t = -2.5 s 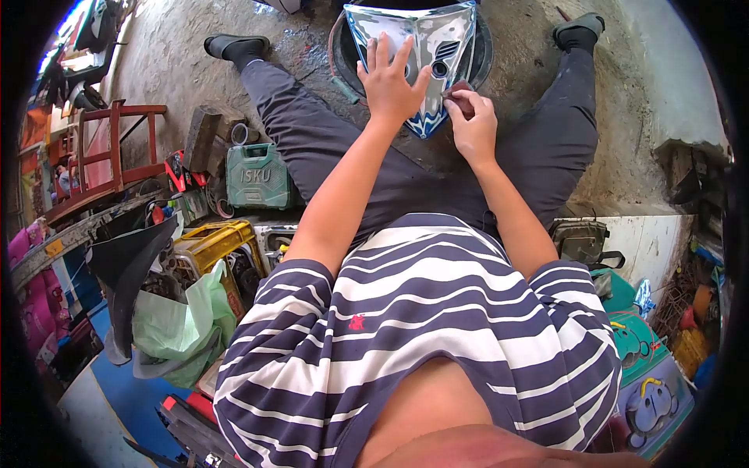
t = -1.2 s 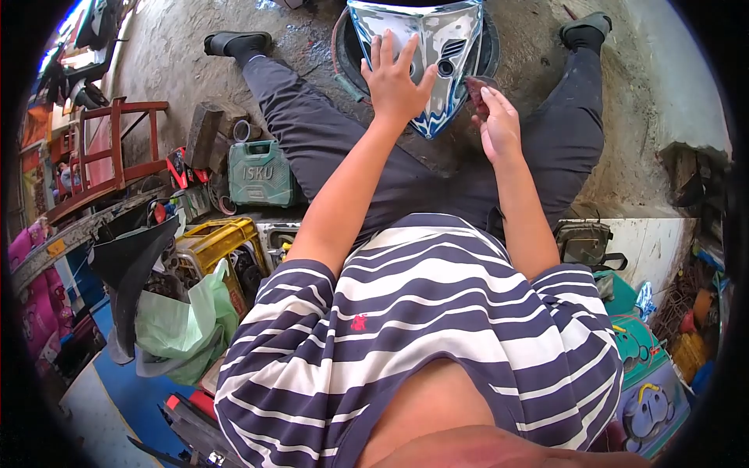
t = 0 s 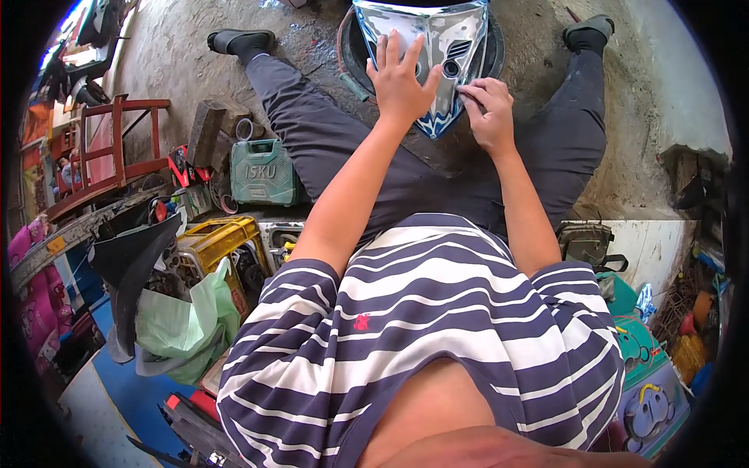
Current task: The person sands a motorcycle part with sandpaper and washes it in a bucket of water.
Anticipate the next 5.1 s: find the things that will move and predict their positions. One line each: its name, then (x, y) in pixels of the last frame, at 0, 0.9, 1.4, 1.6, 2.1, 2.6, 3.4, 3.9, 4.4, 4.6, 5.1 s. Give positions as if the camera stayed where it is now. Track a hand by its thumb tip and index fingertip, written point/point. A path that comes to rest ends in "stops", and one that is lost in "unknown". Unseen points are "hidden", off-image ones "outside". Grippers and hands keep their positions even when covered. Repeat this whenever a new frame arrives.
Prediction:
small dark piece of sandpaper: (473, 95) (489, 91) (471, 92) (471, 87) (466, 86) (466, 83) (477, 68) (484, 59) (483, 64) (477, 60) (474, 72)
right hand: (466, 98)/(464, 88) (488, 93)/(493, 83) (466, 91)/(466, 84) (465, 82)/(471, 75) (463, 96)/(462, 87) (471, 89)/(466, 80) (469, 106)/(465, 97) (483, 82)/(473, 73) (473, 89)/(469, 81) (468, 78)/(466, 71) (474, 70)/(471, 67)

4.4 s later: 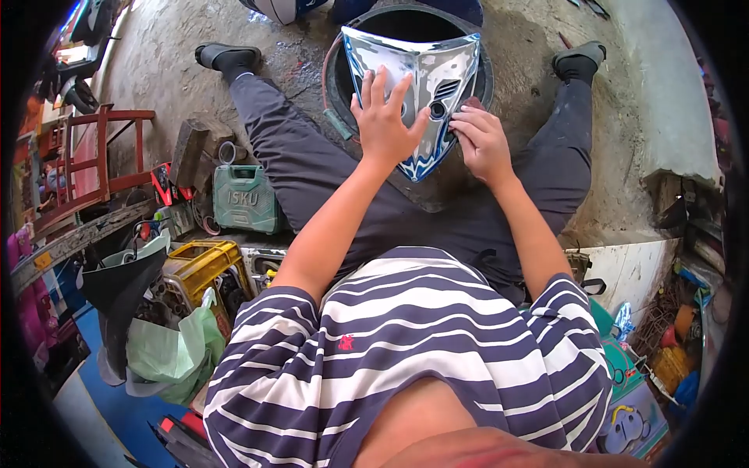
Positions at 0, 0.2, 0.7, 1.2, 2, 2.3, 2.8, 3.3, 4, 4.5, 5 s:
silver and blue motorcycle fairing panel: (414, 89) (414, 89) (415, 85) (414, 91) (478, 49) (456, 48) (466, 41) (423, 60) (406, 35) (373, 21) (404, 36)
small dark piece of sandpaper: (470, 106) (465, 102) (460, 114) (491, 106) (530, 118) (520, 119) (520, 122) (517, 126) (490, 122) stops
left hand: (426, 112)/(410, 76) (424, 110)/(407, 74) (419, 113)/(395, 75) (413, 82)/(385, 58) (441, 27)/(433, 14) (414, 31)/(407, 26) (424, 10)/(420, 15) (429, 39)/(441, 6) (380, 25)/(380, 16) (315, 2)/outside (362, 37)/(362, 27)
right hand: (457, 132)/(455, 124) (453, 120)/(452, 114) (461, 112)/(457, 108) (508, 93)/(495, 81) (555, 110)/(546, 95) (545, 109)/(535, 93) (540, 111)/(532, 96) (541, 116)/(532, 101) (505, 111)/(498, 100) (506, 112)/(496, 101) (496, 113)/(488, 103)

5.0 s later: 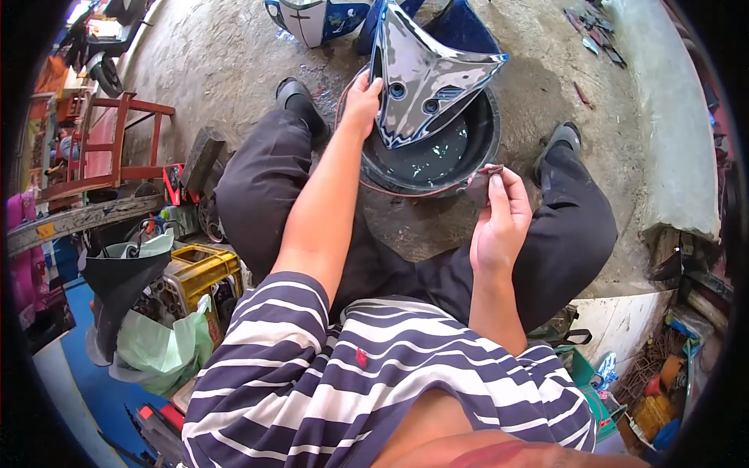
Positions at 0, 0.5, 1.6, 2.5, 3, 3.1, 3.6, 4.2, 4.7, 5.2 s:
silver and blue motorcycle fairing panel: (421, 80) (421, 99) (430, 103) (427, 117) (428, 105) (426, 96) (435, 89) (441, 88) (428, 81) (433, 84)
small dark piece of sandpaper: (481, 185) (481, 190) (452, 139) (457, 135) (459, 133) (457, 134) (458, 126) (471, 77) (463, 127) (450, 121)
left hand: (380, 78)/(382, 67) (389, 101)/(377, 94) (406, 125)/(406, 125) (406, 129)/(405, 138) (398, 117)/(390, 118) (391, 112)/(383, 112) (403, 119)/(396, 120) (413, 120)/(411, 119) (392, 112)/(383, 109) (400, 111)/(391, 108)
right hand: (493, 178)/(487, 168) (496, 180)/(489, 169) (457, 122)/(452, 116) (439, 139)/(449, 145) (448, 138)/(450, 152) (440, 144)/(447, 154) (468, 122)/(467, 114) (476, 76)/(479, 64) (458, 137)/(460, 140) (453, 123)/(449, 117)

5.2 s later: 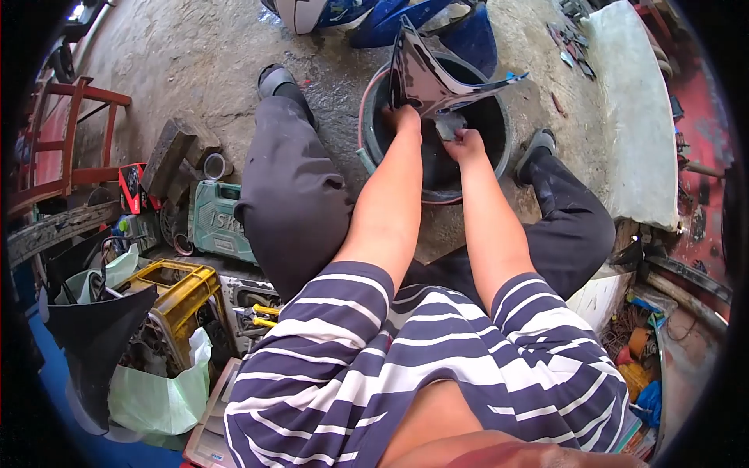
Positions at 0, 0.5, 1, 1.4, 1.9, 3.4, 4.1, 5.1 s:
small dark piece of sandpaper: (449, 125) (486, 81) (473, 130) (452, 133) (455, 135) hidden (454, 133) (490, 112)
left hand: (400, 111)/(386, 107) (410, 114)/(400, 116) (384, 107)/(393, 111) (391, 94)/(399, 104) (391, 87)/(403, 100) (395, 79)/(396, 100) (393, 81)/(400, 98) (396, 84)/(399, 110)
right hand: (454, 128)/(448, 120) (495, 83)/(499, 70) (483, 123)/(478, 116) (453, 134)/(451, 138) (448, 137)/(450, 142) (435, 136)/(437, 135) (442, 137)/(440, 138) (508, 93)/(497, 91)

